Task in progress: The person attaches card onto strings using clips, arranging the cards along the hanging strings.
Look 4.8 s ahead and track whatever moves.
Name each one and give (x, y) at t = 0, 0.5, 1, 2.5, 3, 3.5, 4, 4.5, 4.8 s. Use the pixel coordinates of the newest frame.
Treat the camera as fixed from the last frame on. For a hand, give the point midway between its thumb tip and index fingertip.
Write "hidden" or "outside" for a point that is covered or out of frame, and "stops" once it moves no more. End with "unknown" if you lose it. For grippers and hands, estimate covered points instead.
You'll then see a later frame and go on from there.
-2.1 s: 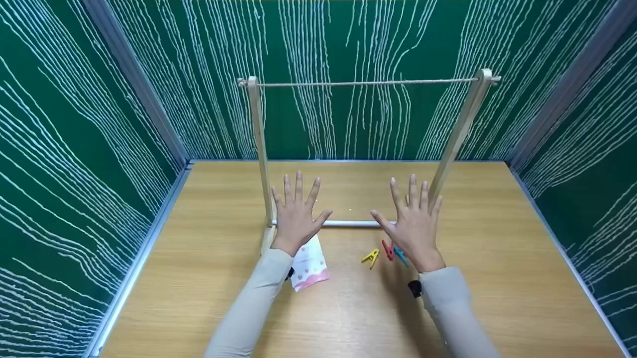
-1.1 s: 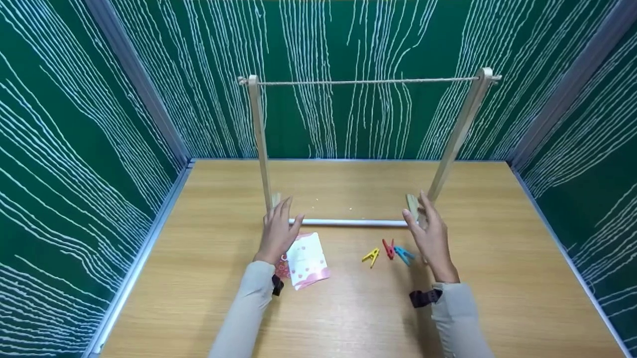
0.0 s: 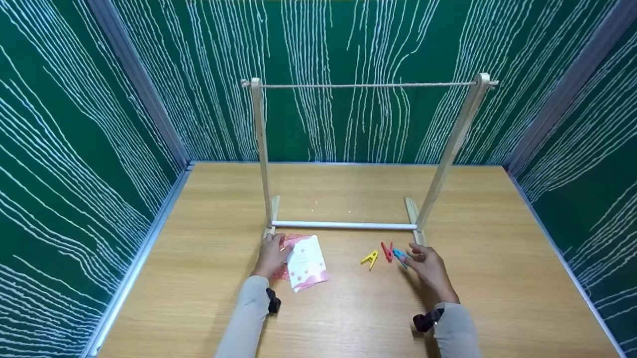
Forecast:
white and pink strawberry card: (307, 263) (306, 263) (307, 263) (305, 262) (305, 261) (314, 257) (325, 242) (340, 230) (348, 227)
blue clothespin: (400, 257) (402, 257) (402, 257) (405, 254) (407, 255) (410, 247) (408, 236) (406, 221) (405, 211)
left hand: (302, 239) (305, 246) (306, 247) (307, 246) (305, 243) (311, 236) (323, 223) (338, 211) (345, 208)
right hand: (419, 249) (417, 258) (417, 259) (423, 250) (425, 246) (427, 238) (425, 226) (423, 212) (422, 202)

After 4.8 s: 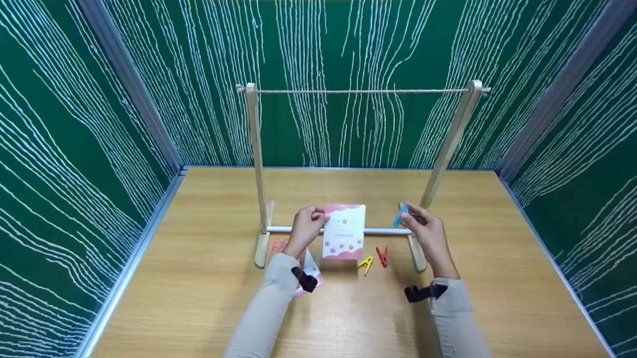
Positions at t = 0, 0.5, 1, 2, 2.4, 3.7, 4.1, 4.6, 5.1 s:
white and pink strawberry card: (343, 232) (358, 220) (371, 201) (395, 160) (401, 143) (409, 123) stops
blue clothespin: (400, 216) (400, 196) (405, 176) (418, 131) (425, 113) (439, 84) (434, 85) (434, 89) (431, 93)
left hand: (340, 213) (355, 200) (367, 181) (391, 140) (397, 122) (404, 103) stops
right hand: (416, 207) (417, 187) (422, 166) (438, 120) (448, 103) (463, 75) (458, 73) (456, 75) (451, 79)

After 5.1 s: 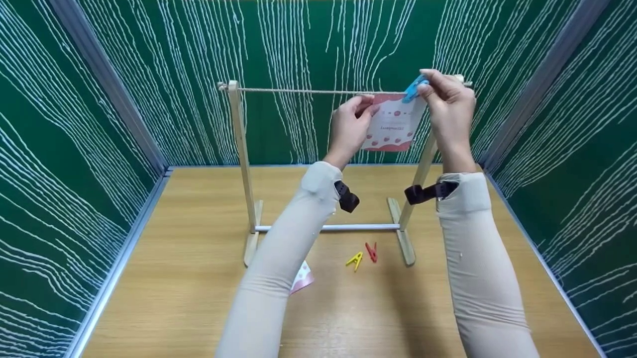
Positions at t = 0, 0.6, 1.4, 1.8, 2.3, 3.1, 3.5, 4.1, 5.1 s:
left hand: (390, 101) (393, 103) (391, 100) (378, 103) (360, 123) (328, 172) (314, 195) (298, 221) (282, 237)
right hand: (435, 75) (434, 75) (436, 76) (438, 82) (437, 104) (408, 170) (399, 196) (393, 221) (391, 239)

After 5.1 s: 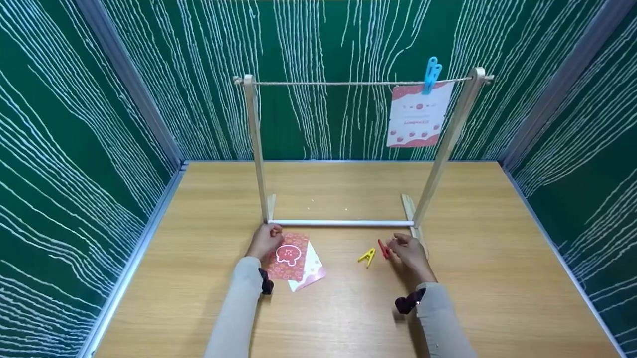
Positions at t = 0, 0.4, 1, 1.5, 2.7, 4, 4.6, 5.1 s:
red bear card: (289, 257) (288, 256) (289, 255) (289, 256) (288, 259) (291, 257) (299, 252) (316, 235)
red clothespin: (384, 250) (384, 248) (385, 245) (385, 243) (388, 241) (391, 241) (388, 241) (386, 229)
left hand: (294, 231) (294, 234) (294, 237) (295, 238) (294, 238) (295, 231) (302, 227) (318, 210)
right hand: (404, 236) (399, 241) (396, 241) (395, 243) (398, 243) (400, 234) (397, 232) (396, 219)

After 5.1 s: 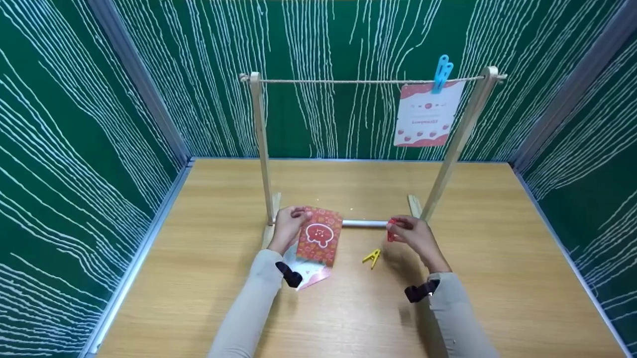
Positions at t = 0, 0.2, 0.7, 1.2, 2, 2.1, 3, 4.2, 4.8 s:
red bear card: (320, 236) (326, 227) (338, 208) (348, 193) (362, 167) (364, 164) (369, 136) (374, 118) (374, 118)
red clothespin: (391, 231) (390, 223) (389, 208) (390, 187) (391, 150) (392, 145) (394, 110) (401, 75) (396, 75)
left hand: (322, 209) (327, 202) (336, 185) (345, 172) (360, 144) (361, 140) (365, 110) (368, 89) (368, 90)
right hand: (402, 220) (403, 214) (402, 198) (404, 179) (406, 141) (406, 136) (411, 100) (422, 65) (415, 64)

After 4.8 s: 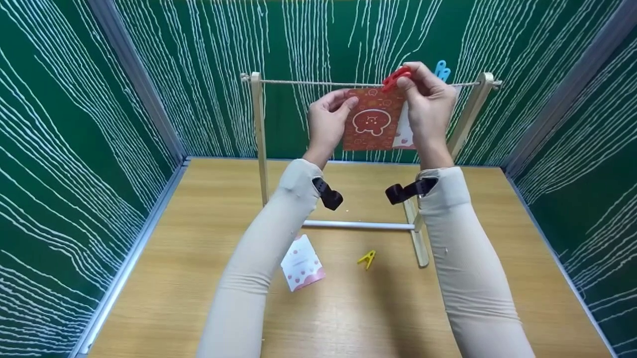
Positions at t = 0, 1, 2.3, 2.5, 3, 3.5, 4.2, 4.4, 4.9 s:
red clothespin: (395, 79) (387, 89) (385, 82) stops
left hand: (367, 92) (368, 99) (359, 99) (354, 101) (341, 116) (328, 143) (315, 189) (311, 198) (303, 219)
right hand: (414, 68) (402, 76) (415, 76) (424, 78) (425, 103) (413, 135) (402, 186) (399, 197) (390, 228)

